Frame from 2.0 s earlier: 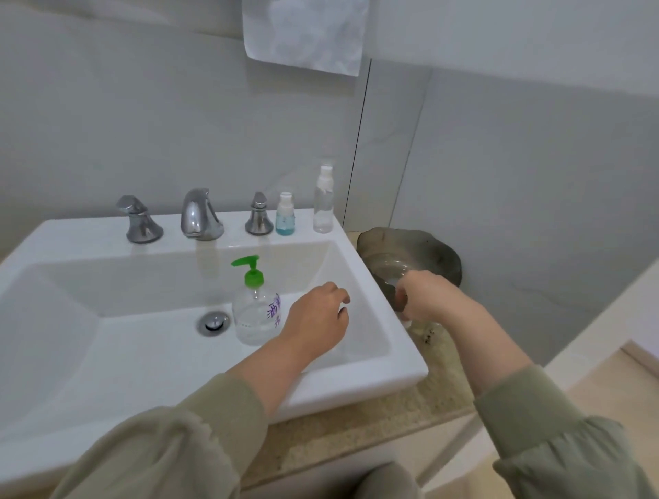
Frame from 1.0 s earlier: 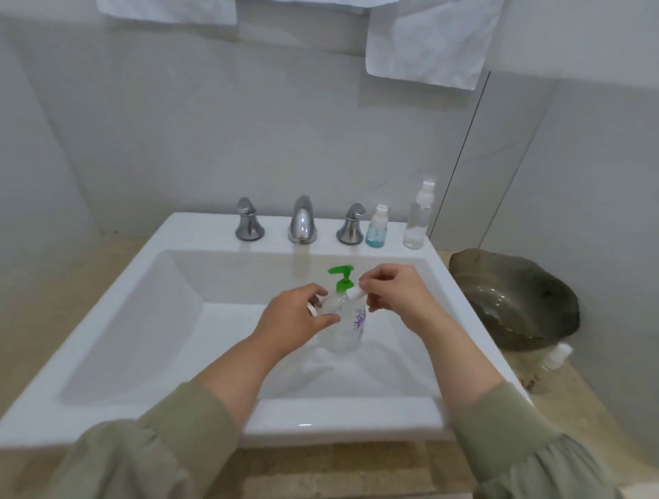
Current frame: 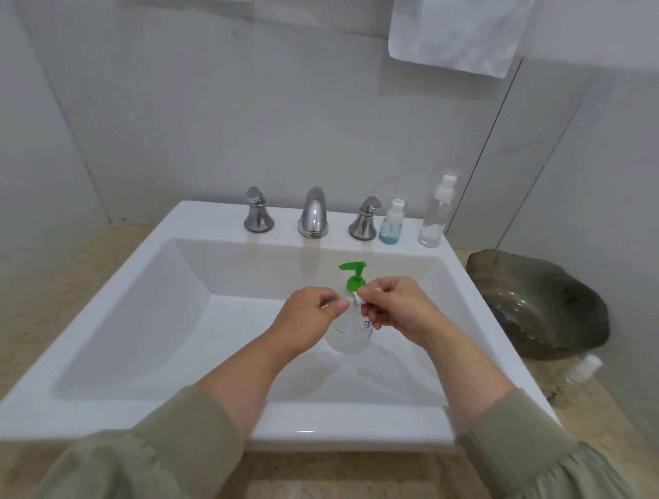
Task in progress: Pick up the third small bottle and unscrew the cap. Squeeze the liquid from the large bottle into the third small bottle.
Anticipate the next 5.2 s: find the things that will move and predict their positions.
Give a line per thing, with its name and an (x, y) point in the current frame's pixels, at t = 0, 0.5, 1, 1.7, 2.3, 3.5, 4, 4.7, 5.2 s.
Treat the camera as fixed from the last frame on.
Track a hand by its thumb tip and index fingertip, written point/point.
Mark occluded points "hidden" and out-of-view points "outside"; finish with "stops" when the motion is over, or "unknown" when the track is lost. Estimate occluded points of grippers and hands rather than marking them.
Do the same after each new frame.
small clear bottle: (336, 303) (339, 301) (336, 303) (340, 303) (323, 280) (335, 284) (333, 284) (331, 280) (330, 277)
white spray cap: (358, 298) (362, 294) (367, 299) (368, 298) (393, 268) (470, 259) stops
left hand: (345, 300)/(343, 315) (346, 297)/(344, 313) (350, 304)/(347, 306) (338, 287)/(340, 316) (323, 288)/(323, 284) (333, 293)/(332, 290) (331, 294)/(329, 288) (327, 285)/(327, 279) (330, 281)/(330, 270)
right hand: (357, 292)/(357, 301) (363, 273)/(361, 296) (363, 276)/(360, 303) (362, 302)/(356, 288) (389, 272)/(393, 265) (462, 264)/(476, 255) (447, 243)/(472, 226) (353, 261)/(349, 272) (353, 264)/(351, 291)

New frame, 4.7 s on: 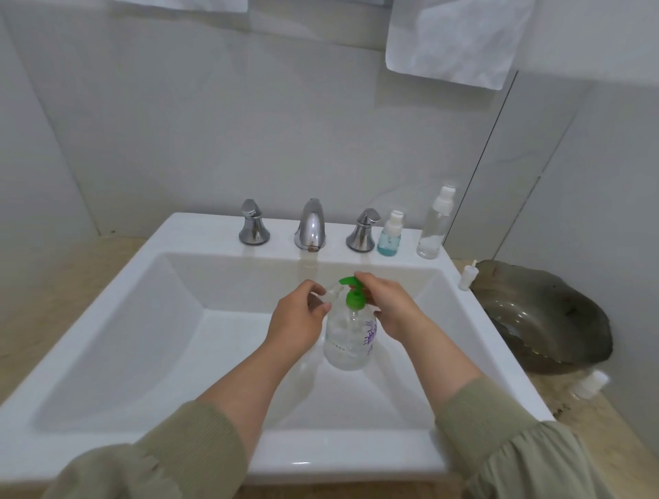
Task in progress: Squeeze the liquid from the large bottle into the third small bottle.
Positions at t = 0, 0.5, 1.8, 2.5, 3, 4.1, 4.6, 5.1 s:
right hand: (351, 274)/(348, 286) (352, 278)/(350, 305) (351, 281)/(354, 302) (358, 271)/(353, 298) (347, 266)/(350, 301) (345, 274)/(344, 304) stops

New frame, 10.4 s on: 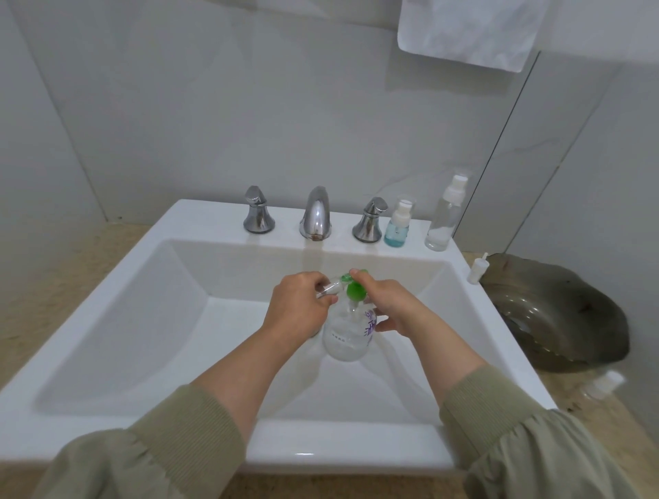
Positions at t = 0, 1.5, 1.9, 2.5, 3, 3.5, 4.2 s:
right hand: (349, 270)/(354, 293) (347, 268)/(349, 296) (350, 264)/(348, 289) (354, 260)/(351, 289) (350, 266)/(350, 291) (356, 262)/(352, 289) (358, 260)/(352, 289)

